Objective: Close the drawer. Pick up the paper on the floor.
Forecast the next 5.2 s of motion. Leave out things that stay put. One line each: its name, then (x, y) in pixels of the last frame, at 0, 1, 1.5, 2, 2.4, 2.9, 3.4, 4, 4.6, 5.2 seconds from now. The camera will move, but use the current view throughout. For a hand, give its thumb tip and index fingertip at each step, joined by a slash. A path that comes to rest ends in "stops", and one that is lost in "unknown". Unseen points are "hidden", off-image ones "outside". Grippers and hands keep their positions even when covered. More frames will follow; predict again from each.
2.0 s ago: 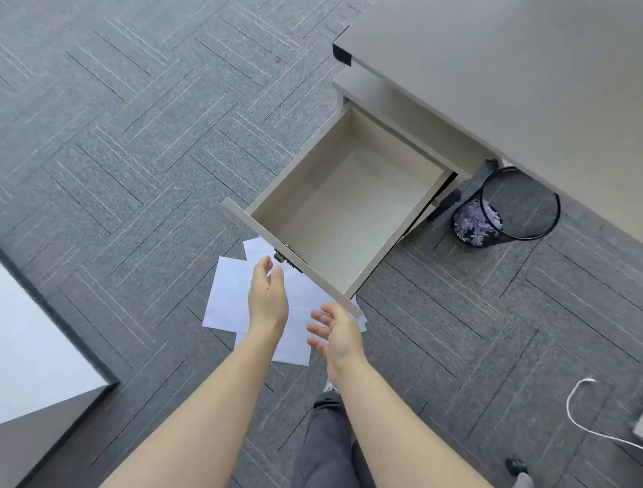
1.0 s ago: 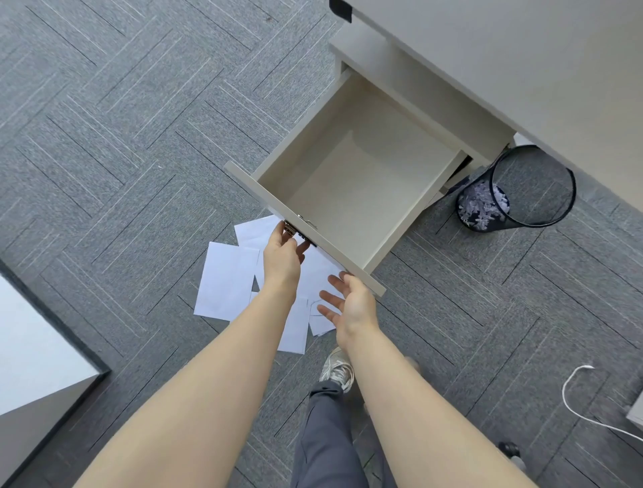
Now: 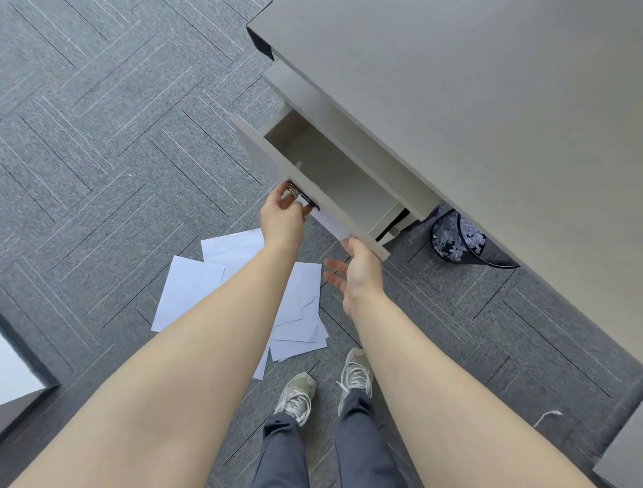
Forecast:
beige wooden drawer: (323, 183) (332, 171) (332, 173) (343, 179) stops
small metal key: (293, 191) (328, 157) (330, 155) (327, 154) (327, 153) (327, 155) (326, 156) hidden hidden hidden
stack of white paper: (261, 362) (261, 362) (261, 362) (261, 362) (261, 362) (261, 362) (261, 362) (261, 362) (261, 362) (228, 349)
white paper sheets: (296, 292) (296, 292) (296, 292) (296, 292) (296, 292) (296, 292) (296, 292) (296, 292) (296, 292) (292, 280)
left hand: (295, 209)/(287, 184) (340, 171)/(326, 153) (338, 168)/(328, 148) (326, 160)/(319, 157) (325, 153)/(315, 165) (326, 158)/(320, 165) (258, 251)/(270, 262) (211, 333)/(217, 335) (228, 349)/(219, 359) (226, 351)/(213, 373)
right hand: (349, 243)/(342, 239) (378, 210)/(373, 202) (380, 217)/(375, 202) (376, 217)/(374, 204) (371, 212)/(369, 198) (369, 212)/(367, 200) (304, 248)/(305, 233) (253, 298)/(251, 283) (265, 294)/(263, 278) (267, 289)/(262, 268)

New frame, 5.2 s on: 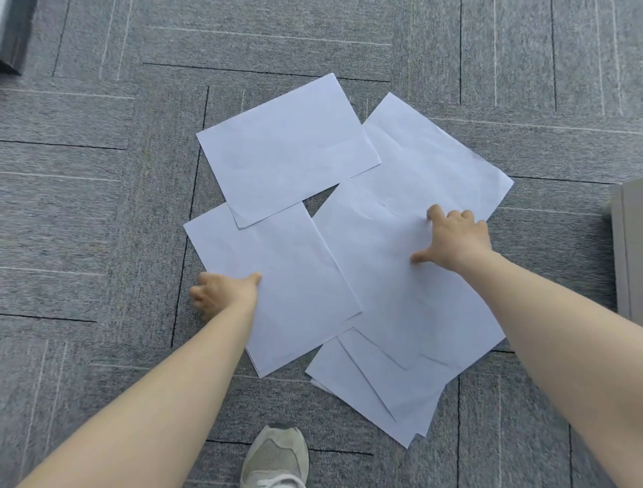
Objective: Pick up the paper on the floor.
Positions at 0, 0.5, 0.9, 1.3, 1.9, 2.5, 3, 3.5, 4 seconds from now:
stack of white paper: (274, 284) (269, 290) (257, 288) (229, 291) (213, 285) (223, 277) (254, 267) (253, 271) (250, 277)
white paper sheets: (392, 272) (393, 261) (353, 245) hidden hidden hidden hidden hidden hidden
white paper sheets: (287, 150) (287, 150) (287, 150) (287, 150) (281, 123) (335, 121) (410, 155) (416, 158) (330, 200)
white paper sheets: (427, 164) (427, 164) (427, 164) (427, 164) (427, 164) (427, 164) (427, 164) (419, 174) (329, 215)
left hand: (259, 276)/(208, 284) (242, 280)/(235, 280) (246, 286)/(240, 282) (229, 289)/(202, 270) (225, 284)/(215, 274) (226, 282)/(216, 271) (249, 270)/(236, 263) (250, 270)/(239, 263) (238, 264)/(237, 256)
right hand: (409, 258)/(434, 221) (409, 245)/(401, 244) (344, 257)/(333, 250) (331, 231)/(327, 237) (334, 179)/(321, 153) (379, 172)/(370, 174) (393, 227)/(398, 202) (410, 213)/(398, 187) (318, 243)/(307, 239)

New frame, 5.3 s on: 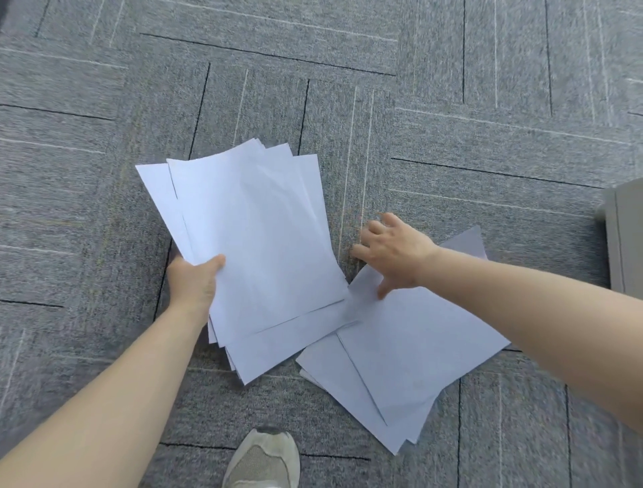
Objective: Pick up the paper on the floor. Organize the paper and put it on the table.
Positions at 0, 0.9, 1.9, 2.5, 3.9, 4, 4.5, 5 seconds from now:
stack of white paper: (256, 252) (250, 250) (278, 252) (305, 201) hidden hidden hidden hidden
white paper sheets: (412, 337) (429, 221) (291, 251) hidden hidden hidden hidden hidden
left hand: (226, 257)/(214, 248) (215, 255)/(205, 248) (244, 242)/(232, 235) (263, 193)/(261, 173) unknown
right hand: (375, 300)/(363, 253) (453, 177)/(450, 171) (330, 216)/(333, 221) (372, 186)/(372, 175) unknown

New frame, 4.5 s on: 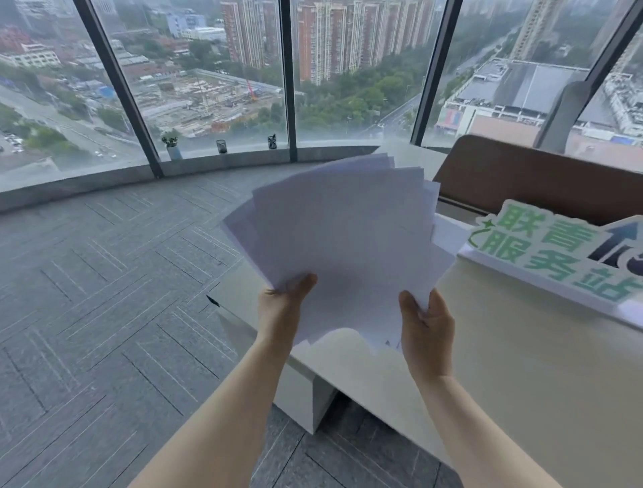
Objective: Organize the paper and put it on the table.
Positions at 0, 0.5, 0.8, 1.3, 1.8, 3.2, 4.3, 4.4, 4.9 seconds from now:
stack of white paper: (344, 250) (373, 280) (373, 285) (379, 281) (393, 249) (394, 279) (395, 276) stops
left hand: (314, 279)/(311, 275) (335, 298)/(330, 288) (341, 305)/(336, 287) (348, 295)/(347, 287) (347, 245)/(342, 248) (352, 241)/(344, 242) (350, 274)/(351, 262) (348, 273)/(348, 262) (344, 277)/(346, 274)
right hand: (404, 296)/(400, 293) (413, 310)/(413, 300) (413, 315)/(411, 305) (403, 309)/(402, 304) (453, 260)/(460, 253) (456, 290)/(487, 267) (440, 304)/(440, 295) (442, 305)/(441, 296) (437, 303)/(434, 298)

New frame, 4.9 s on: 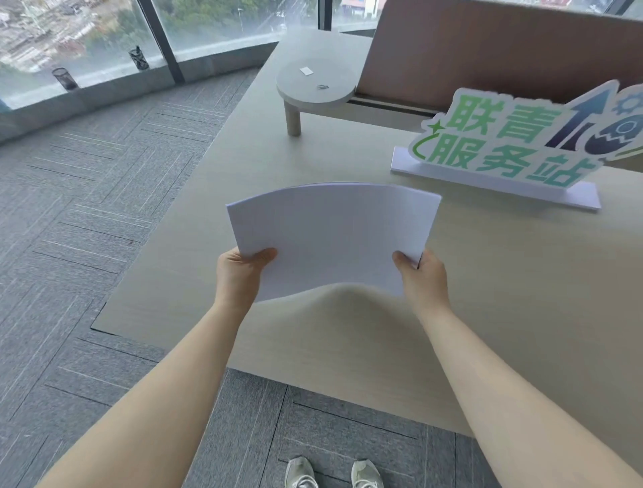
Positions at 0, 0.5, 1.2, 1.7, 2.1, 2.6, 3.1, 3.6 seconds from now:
stack of white paper: (335, 237) (324, 217) (317, 224) (290, 233) (255, 242) (245, 218) stops
left hand: (275, 254)/(275, 251) (279, 257)/(273, 253) (246, 252)/(243, 231) (232, 269)/(236, 255) (205, 263)/(209, 257) (199, 234)/(202, 233) (202, 232)/(194, 229) (176, 240)/(177, 239)
right hand: (398, 254)/(394, 249) (381, 245)/(381, 238) (363, 239)/(357, 229) (336, 238)/(331, 241) (304, 255)/(313, 264) (287, 227)/(290, 236) (290, 229)/(297, 238) (295, 233)/(296, 242)

